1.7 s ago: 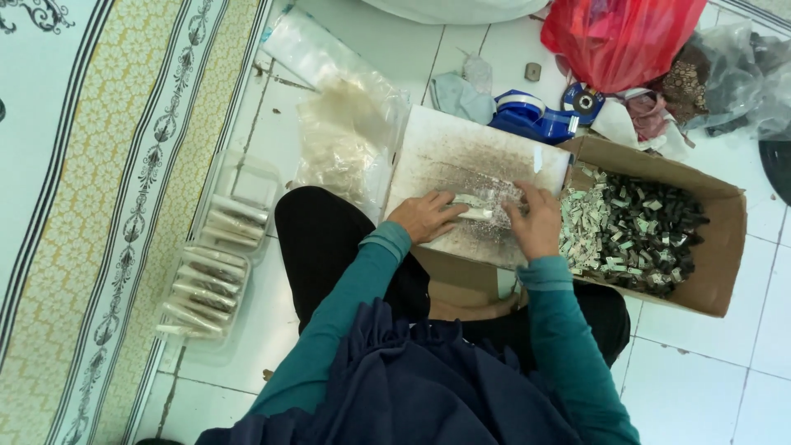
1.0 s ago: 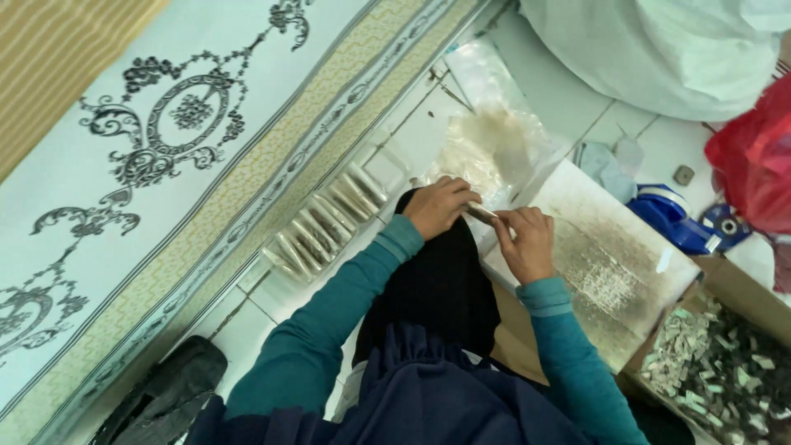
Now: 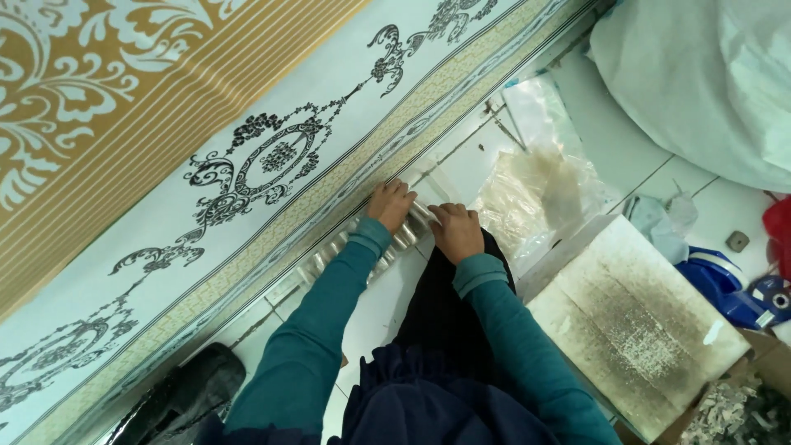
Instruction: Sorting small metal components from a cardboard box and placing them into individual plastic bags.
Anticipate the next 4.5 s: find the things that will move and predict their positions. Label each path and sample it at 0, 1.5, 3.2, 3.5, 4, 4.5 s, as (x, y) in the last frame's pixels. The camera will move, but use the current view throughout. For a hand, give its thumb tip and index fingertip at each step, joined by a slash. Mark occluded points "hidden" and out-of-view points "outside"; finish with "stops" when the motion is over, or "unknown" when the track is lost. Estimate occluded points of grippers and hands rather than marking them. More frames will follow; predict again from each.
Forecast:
small rolled plastic packet of metal parts: (423, 211) (411, 200) stops
pale blue and teal wiping cloth: (654, 226) (651, 219) (699, 420) (728, 425) (743, 425) (671, 381)
left hand: (404, 203)/(409, 199) (680, 253)/(644, 237) (637, 405)/(674, 387) (641, 397)/(693, 397) (711, 435)/(712, 424) (649, 354)/(640, 375)
right hand: (432, 222)/(430, 209) (675, 324)/(672, 312) (677, 443)/(661, 401) (707, 441)/(683, 401) outside/(648, 396) outside/(646, 387)

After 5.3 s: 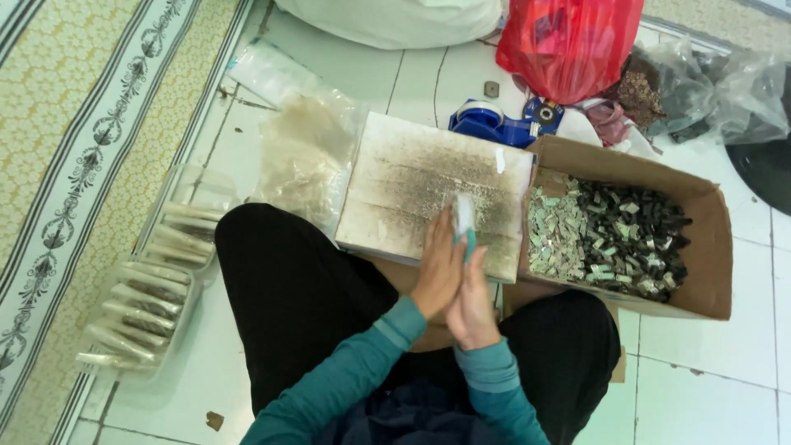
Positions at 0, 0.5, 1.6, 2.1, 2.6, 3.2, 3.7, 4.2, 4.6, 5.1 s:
pale blue and teal wiping cloth: (465, 222) (466, 256) (492, 221) (497, 227) (463, 219) (478, 220) (444, 197) (466, 198) (489, 193) (487, 159)
left hand: (466, 242)/(462, 230) (453, 206)/(447, 187) (450, 222)/(455, 189) (470, 205)/(473, 167) (460, 191)/(458, 150) (473, 207)/(458, 171) (441, 177)/(412, 158) (450, 193)/(436, 165) (482, 206)/(471, 171) (477, 173)/(469, 151)
right hand: (498, 240)/(453, 233) (466, 267)/(450, 255) (478, 233)/(464, 227) (472, 232)/(462, 218) (476, 217)/(454, 206) (489, 194)/(485, 188) (459, 197)/(456, 185) (467, 186)/(455, 179) (511, 180)/(484, 177) (503, 159)/(471, 161)

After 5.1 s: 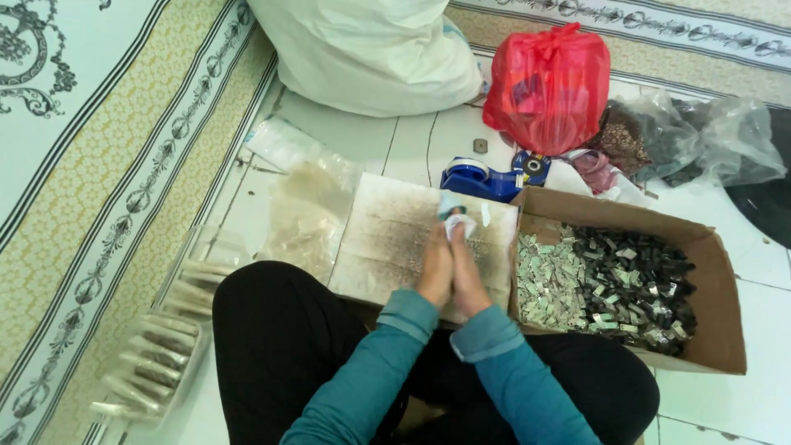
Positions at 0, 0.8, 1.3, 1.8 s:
pale blue and teal wiping cloth: (456, 216) (462, 221) (464, 223) (473, 228)
left hand: (448, 229)/(443, 209) (424, 197)/(424, 185) (431, 195)/(447, 187) (437, 199)/(435, 189)
right hand: (464, 217)/(445, 218) (469, 219)/(448, 208) (499, 203)/(475, 188) (483, 226)/(462, 207)

